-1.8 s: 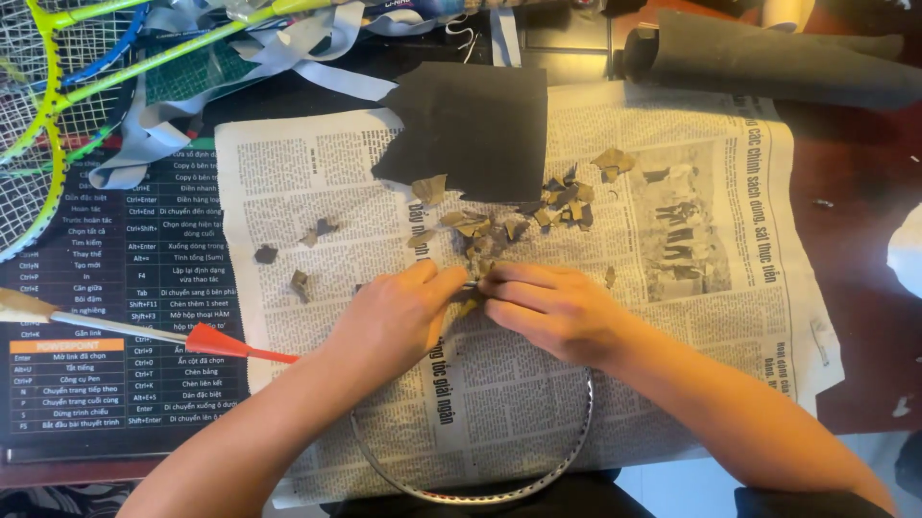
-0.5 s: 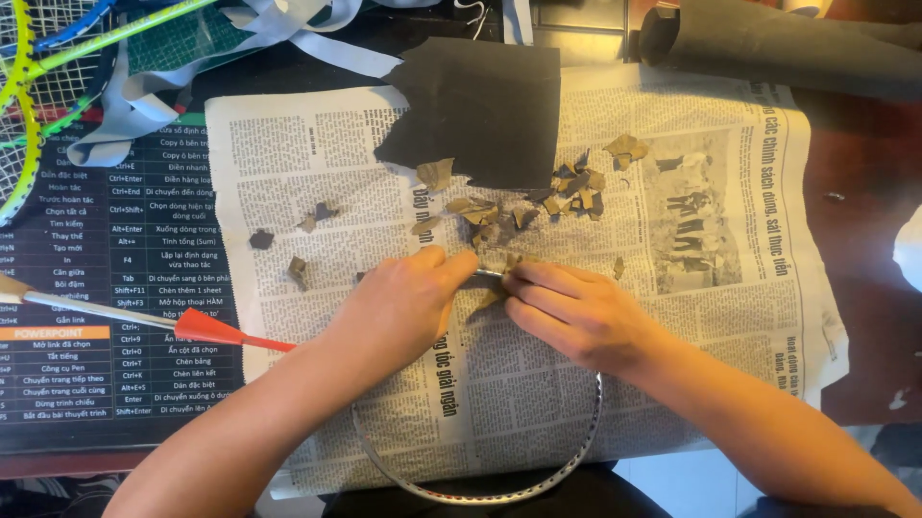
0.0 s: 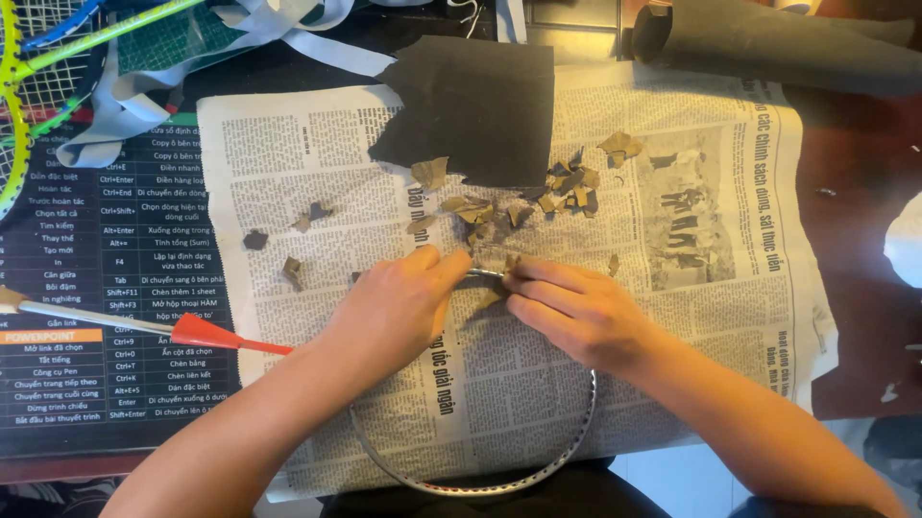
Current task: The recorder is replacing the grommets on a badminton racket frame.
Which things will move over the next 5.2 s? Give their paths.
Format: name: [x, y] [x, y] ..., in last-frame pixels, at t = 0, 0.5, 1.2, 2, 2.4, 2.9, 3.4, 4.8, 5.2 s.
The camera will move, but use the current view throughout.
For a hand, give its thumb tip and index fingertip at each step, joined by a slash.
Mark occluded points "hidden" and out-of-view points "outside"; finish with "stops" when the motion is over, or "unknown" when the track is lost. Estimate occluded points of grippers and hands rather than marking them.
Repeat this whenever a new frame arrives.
unstrung badminton racket with red cone: [259, 345] [275, 346] [281, 329] [281, 336] [263, 356] [263, 350] [260, 345] [229, 344] [241, 352]
small folded piece of sandpaper: [507, 279] [515, 282] [523, 303] [521, 316] [503, 304] [529, 283] [537, 279] [534, 289] [524, 281]
left hand: [440, 294]/[449, 276] [473, 299]/[460, 285] [473, 292]/[455, 283] [483, 309]/[459, 299] [448, 311]/[464, 272] [439, 288]/[452, 254] [431, 297]/[437, 271] [420, 310]/[424, 302] [435, 310]/[410, 318]
right hand: [528, 315]/[516, 297] [539, 282]/[534, 266] [540, 318]/[553, 290] [536, 323]/[534, 295] [527, 297]/[518, 279] [526, 281]/[524, 261] [535, 283]/[528, 273] [544, 309]/[526, 283] [534, 303]/[523, 271]

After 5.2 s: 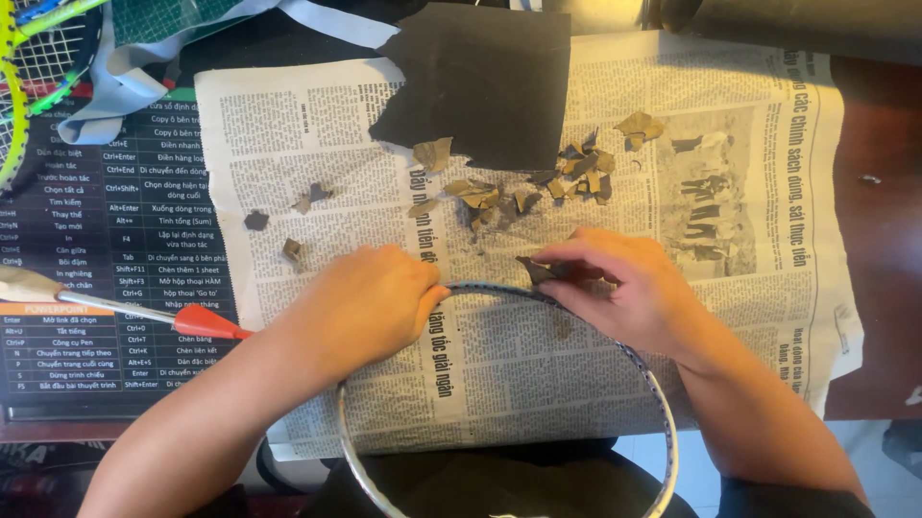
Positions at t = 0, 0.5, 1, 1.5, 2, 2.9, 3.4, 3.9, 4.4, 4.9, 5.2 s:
unstrung badminton racket with red cone: [248, 335] [259, 340] [263, 341] [263, 342] [259, 347] [256, 365] [262, 366] stops
small folded piece of sandpaper: [539, 269] [523, 275] [550, 280] [551, 286] [554, 290] [543, 291] [516, 282] [534, 288] [514, 286] [534, 286] [518, 281]
left hand: [444, 295]/[419, 301] [450, 289]/[415, 293] [452, 286]/[414, 297] [450, 290]/[419, 292] [436, 297]/[449, 267] [425, 309]/[436, 283] [429, 309]/[439, 285] [431, 312]/[439, 289] [433, 313]/[441, 287] stops
right hand: [548, 292]/[538, 259] [545, 288]/[523, 262] [580, 284]/[544, 271] [588, 287]/[548, 265] [574, 287]/[543, 273] [543, 311]/[532, 285] [517, 299]/[520, 277] [535, 297]/[533, 283] [518, 292]/[514, 279] [531, 296]/[535, 279] [517, 290]/[522, 275]

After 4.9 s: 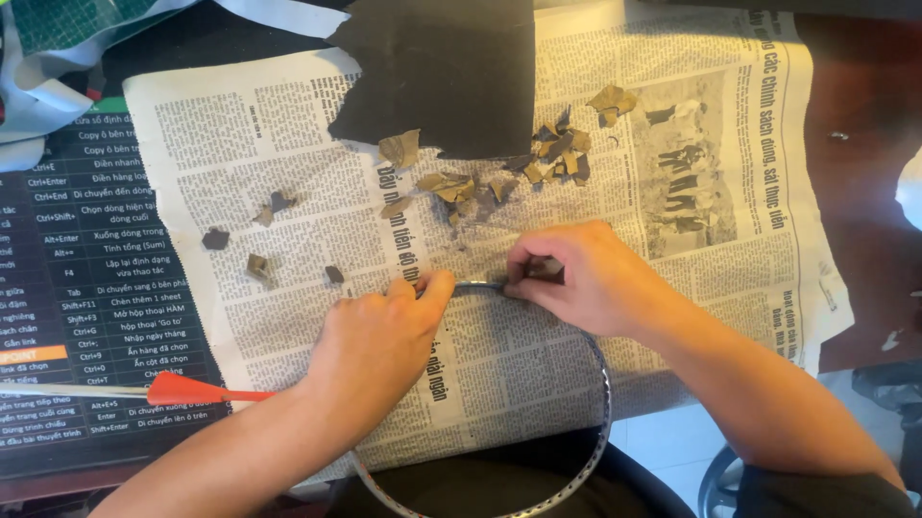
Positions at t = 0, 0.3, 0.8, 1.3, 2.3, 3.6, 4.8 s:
small folded piece of sandpaper: [516, 281] [499, 278] [508, 280] [534, 286] [501, 278] [483, 277] [525, 289]
right hand: [514, 291]/[516, 274] [499, 287]/[502, 271] [506, 291]/[509, 277] [533, 297]/[534, 284] [500, 290]/[500, 272] [486, 289]/[482, 274] [546, 286]/[528, 270]

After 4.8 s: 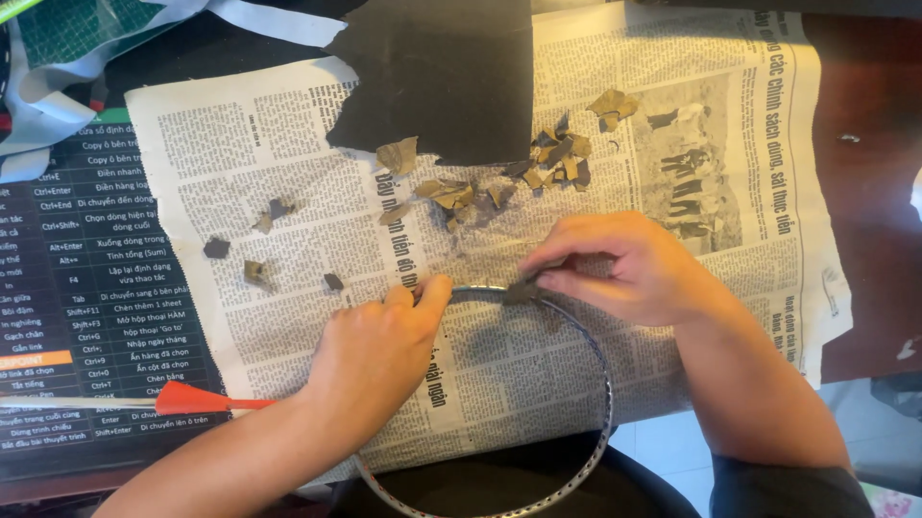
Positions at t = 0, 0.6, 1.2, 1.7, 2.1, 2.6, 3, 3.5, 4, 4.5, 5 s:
small folded piece of sandpaper: [524, 291] [510, 293] [491, 293] [494, 292] [502, 295] [512, 297] [519, 299] [499, 292] [488, 293] [501, 291] [513, 291]
right hand: [546, 287]/[527, 271] [529, 299]/[518, 289] [500, 299]/[500, 283] [508, 295]/[508, 283] [516, 300]/[515, 287] [526, 300]/[523, 286] [533, 303]/[532, 289] [509, 294]/[509, 281] [501, 296]/[500, 282] [513, 296]/[516, 282] [525, 298]/[523, 285]

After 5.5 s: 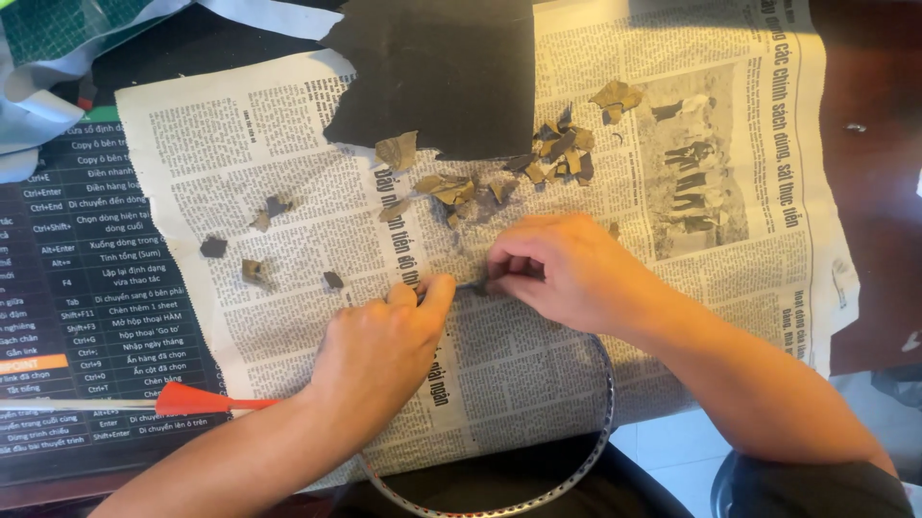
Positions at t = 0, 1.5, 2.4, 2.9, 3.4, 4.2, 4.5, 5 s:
unstrung badminton racket with red cone: [251, 404] [250, 402] [252, 396] [250, 398] [250, 401] [260, 381] [267, 381] [263, 373]
small folded piece of sandpaper: [486, 286] [516, 290] [493, 288] [514, 290] [513, 287] [557, 226] [554, 247] [516, 262]
left hand: [413, 316]/[422, 291] [413, 315]/[420, 294] [416, 314]/[424, 293] [413, 314]/[424, 290] [414, 316]/[425, 291] [444, 293]/[423, 294] [435, 302]/[423, 292] [425, 294]/[425, 269]
right hand: [496, 290]/[497, 275] [530, 294]/[529, 281] [505, 295]/[508, 277] [525, 297]/[529, 279] [523, 296]/[529, 279] [579, 244]/[570, 232] [567, 259]/[565, 238] [534, 281]/[533, 264]

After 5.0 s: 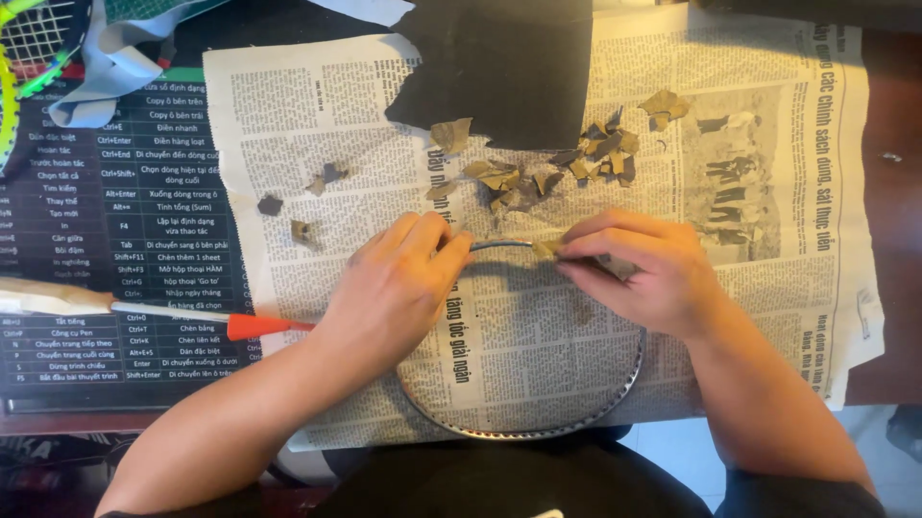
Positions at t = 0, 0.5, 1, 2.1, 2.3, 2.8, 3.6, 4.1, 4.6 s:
unstrung badminton racket with red cone: [298, 327] [271, 319] [300, 293] [283, 316] stops
small folded piece of sandpaper: [549, 249] [548, 246] [570, 225] [519, 267] [499, 263] [515, 267] [515, 269] [509, 266] [490, 259]
left hand: [458, 270]/[461, 246] [433, 277]/[410, 261] [447, 264]/[422, 251] [454, 268]/[463, 251] [451, 272]/[465, 254] [454, 272]/[464, 256] [444, 269]/[457, 260] [444, 268]/[460, 258] [453, 265]/[458, 258]
right hand: [565, 269]/[567, 252] [561, 267]/[557, 249] [574, 228]/[576, 210] [533, 263]/[532, 247] [508, 257]/[514, 239] [528, 268]/[532, 252] [529, 269]/[547, 259] [523, 265]/[532, 254] [500, 257]/[512, 248]

